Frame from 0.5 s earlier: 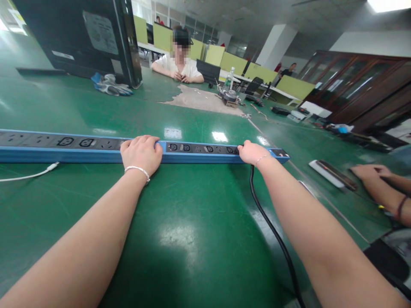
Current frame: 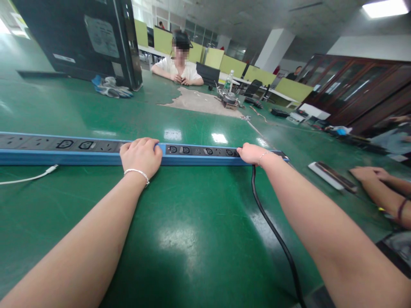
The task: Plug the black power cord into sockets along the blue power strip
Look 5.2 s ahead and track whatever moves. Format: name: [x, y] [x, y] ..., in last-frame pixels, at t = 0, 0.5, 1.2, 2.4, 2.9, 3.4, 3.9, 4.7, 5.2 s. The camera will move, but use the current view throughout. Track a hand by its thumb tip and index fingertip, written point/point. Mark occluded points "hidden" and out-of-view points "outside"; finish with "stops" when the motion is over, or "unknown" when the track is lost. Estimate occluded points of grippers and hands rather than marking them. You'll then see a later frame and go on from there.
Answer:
black power cord: [269, 222] [267, 222] [264, 221] [256, 217] [261, 220] [261, 219] [280, 219] [297, 219] [295, 219]
right hand: [236, 149]/[242, 154] [237, 149]/[243, 152] [239, 149]/[244, 153] [240, 148]/[244, 153] [241, 148]/[245, 153] [241, 148]/[245, 153] [262, 141]/[259, 149] [268, 148]/[270, 154] [263, 150]/[267, 154]

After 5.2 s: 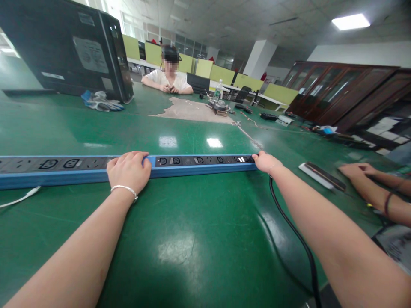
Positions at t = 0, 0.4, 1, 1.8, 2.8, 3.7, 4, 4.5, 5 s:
black power cord: [289, 222] [293, 222] [294, 221] [295, 220] [294, 220] [306, 220] [308, 224] [302, 220] [301, 218]
right hand: [253, 155]/[257, 159] [250, 154]/[256, 159] [250, 157]/[257, 166] [251, 155]/[257, 160] [250, 155]/[256, 160] [269, 144]/[272, 152] [271, 152]/[273, 161] [267, 155]/[272, 162] [264, 155]/[268, 161]

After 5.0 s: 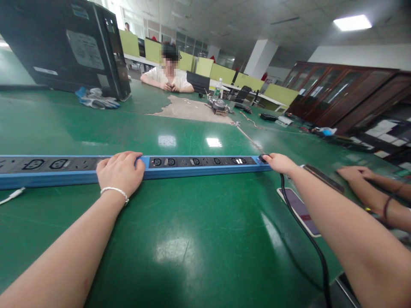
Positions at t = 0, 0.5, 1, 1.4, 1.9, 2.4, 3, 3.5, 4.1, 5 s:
black power cord: [299, 222] [297, 221] [299, 223] [301, 224] [302, 225] [302, 224] [308, 221] [310, 221] [314, 228] [303, 227]

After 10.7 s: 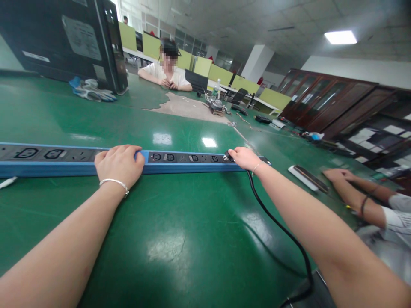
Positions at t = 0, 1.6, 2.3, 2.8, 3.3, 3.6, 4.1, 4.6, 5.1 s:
black power cord: [272, 218] [261, 219] [258, 216] [249, 201] [248, 205] [251, 207] [258, 209] [250, 216] [222, 215]
right hand: [229, 150]/[233, 160] [222, 153]/[226, 158] [223, 153]/[227, 159] [223, 154]/[226, 158] [225, 154]/[228, 158] [224, 154]/[227, 158] [224, 153]/[227, 159] [210, 149]/[212, 162] [186, 149]/[189, 160]

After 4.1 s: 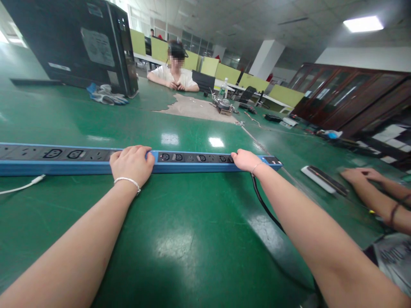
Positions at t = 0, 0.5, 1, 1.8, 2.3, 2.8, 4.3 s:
black power cord: [268, 211] [260, 218] [230, 216] [231, 219] [227, 220] [223, 221] [216, 220]
right hand: [232, 154]/[235, 159] [217, 150]/[219, 162] [194, 149]/[196, 161] [192, 152]/[196, 162] [190, 151]/[193, 154] [189, 151]/[193, 153] [206, 148]/[203, 153]

